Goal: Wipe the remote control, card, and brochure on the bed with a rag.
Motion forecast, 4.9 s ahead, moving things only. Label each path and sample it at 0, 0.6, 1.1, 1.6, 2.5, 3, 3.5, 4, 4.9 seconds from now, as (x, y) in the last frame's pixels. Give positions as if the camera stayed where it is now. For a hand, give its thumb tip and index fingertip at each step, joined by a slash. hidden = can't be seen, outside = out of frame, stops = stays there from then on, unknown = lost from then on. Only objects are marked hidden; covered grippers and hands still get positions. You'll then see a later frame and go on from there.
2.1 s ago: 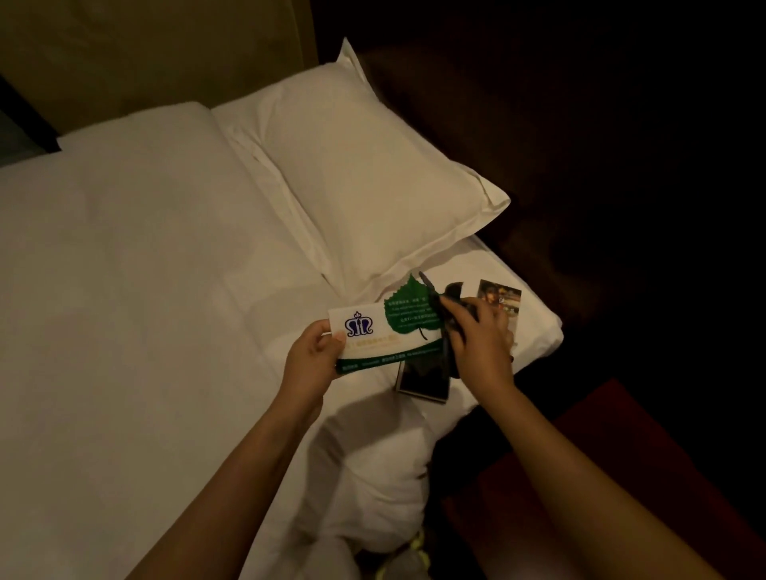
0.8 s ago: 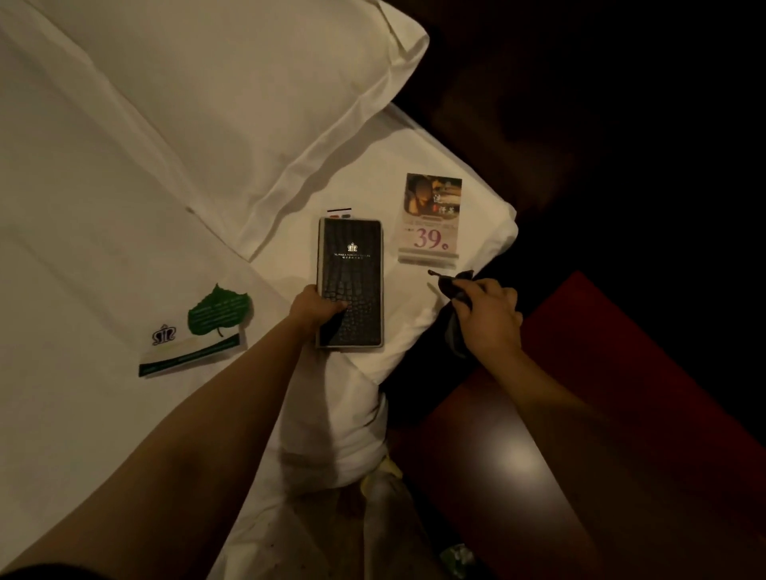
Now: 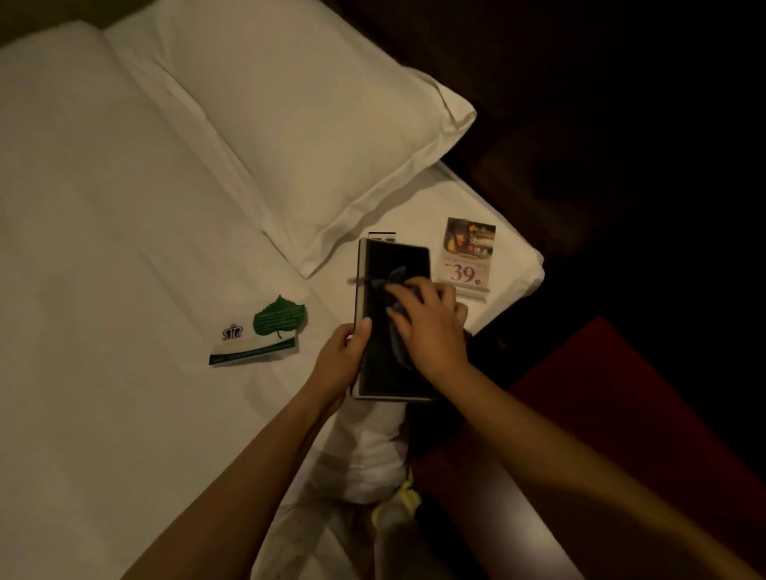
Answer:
dark gray rag: (400, 317) (386, 319) (432, 253) (438, 364) (510, 324) (507, 300) (527, 292) (594, 356) (594, 461)
black leather remote control holder: (393, 321) (383, 305) (399, 340) (388, 305) (374, 290) stops
brochure in acrylic stand marked 39: (467, 257) (467, 257) (467, 257) (467, 257) (467, 257) (489, 250) (513, 292) (581, 369) (715, 390)
left hand: (367, 319)/(373, 332) (354, 305)/(366, 318) (362, 333)/(381, 346) (366, 302)/(378, 320) (427, 253)/(419, 243) (459, 267)/(466, 264) (483, 303)/(492, 299) (534, 358)/(546, 359) (659, 393)/(673, 387)
right hand: (390, 307)/(388, 283) (363, 319)/(361, 288) (431, 233)/(428, 217) (443, 347)/(440, 335) (515, 308)/(524, 300) (513, 285)/(524, 273) (531, 281)/(539, 259) (605, 349)/(616, 326) (622, 461)/(631, 441)

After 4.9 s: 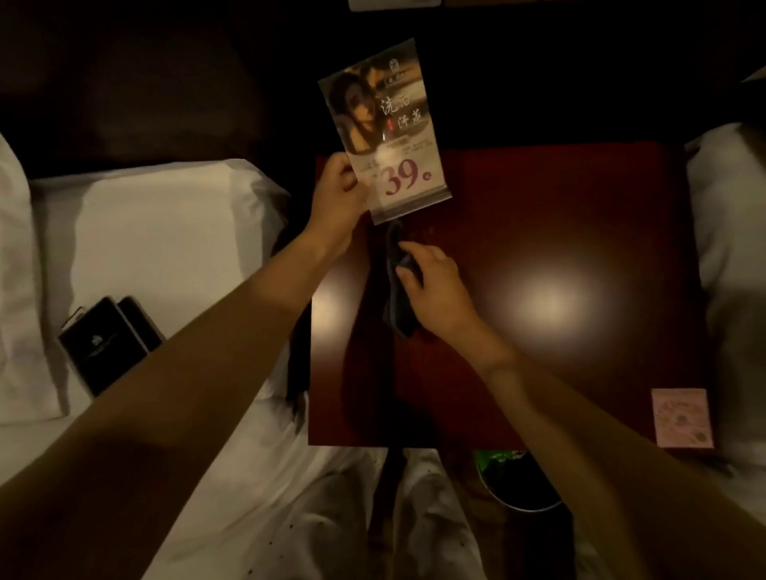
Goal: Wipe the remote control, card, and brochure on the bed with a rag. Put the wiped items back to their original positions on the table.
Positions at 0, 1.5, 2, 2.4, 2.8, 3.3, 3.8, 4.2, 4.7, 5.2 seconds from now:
dark gray rag: (400, 285) (409, 350) stops
black leather remote control holder: (110, 347) (110, 347) (110, 347) (110, 347) (122, 369) (132, 364) (204, 306) (342, 258) (498, 246) (565, 264)
brochure in acrylic stand marked 39: (385, 132) (365, 141) stops
left hand: (374, 179)/(368, 164) (326, 179)/(318, 160) (234, 279)/(236, 265) (150, 376)/(135, 367) (112, 387)/(104, 394) (100, 375)/(107, 384) (165, 321)/(152, 325) (312, 265)/(285, 262) (502, 246)/(458, 235) (581, 268)/(535, 254)
right hand: (403, 265)/(403, 239) (398, 375)/(403, 340) (331, 319)/(340, 283) (221, 356)/(226, 330) (145, 369)/(172, 350) (132, 372)/(154, 357) (208, 331)/(214, 316) (350, 285)/(352, 269) (537, 265)/(531, 254) (622, 286)/(614, 283)

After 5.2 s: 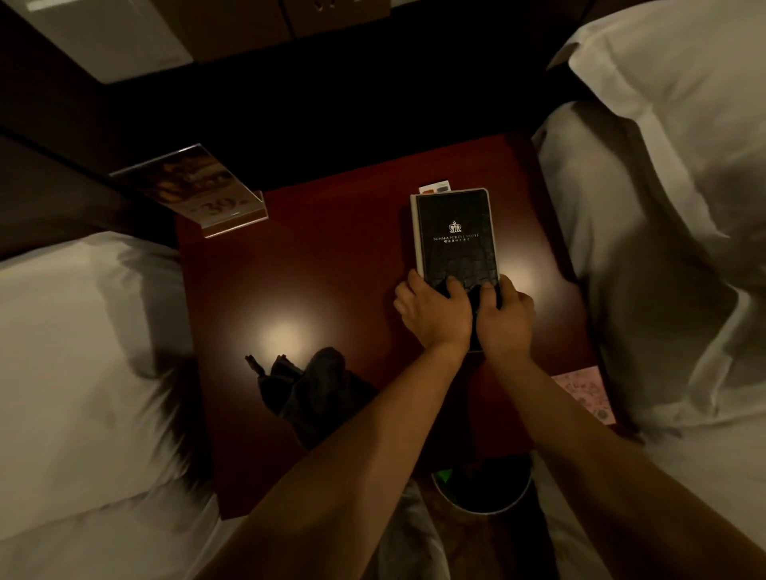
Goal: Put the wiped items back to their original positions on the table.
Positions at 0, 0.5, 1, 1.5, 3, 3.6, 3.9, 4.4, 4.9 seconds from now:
white card with green leaf: outside outside outside outside outside outside (28, 488) (221, 292) (324, 183)
black leather remote control holder: (457, 265) (466, 259) (487, 260) (504, 265) stops
left hand: (448, 276)/(409, 269) (456, 275)/(411, 270) (482, 284)/(429, 274) (324, 302)/(295, 271) outside outside outside (190, 323)/(159, 311) (293, 219)/(281, 194)
right hand: (489, 286)/(488, 282) (496, 273)/(497, 265) (512, 278)/(514, 271) (368, 299)/(373, 263) outside outside/(12, 558) (50, 467)/(67, 427) (257, 288)/(269, 259) (373, 189)/(384, 159)

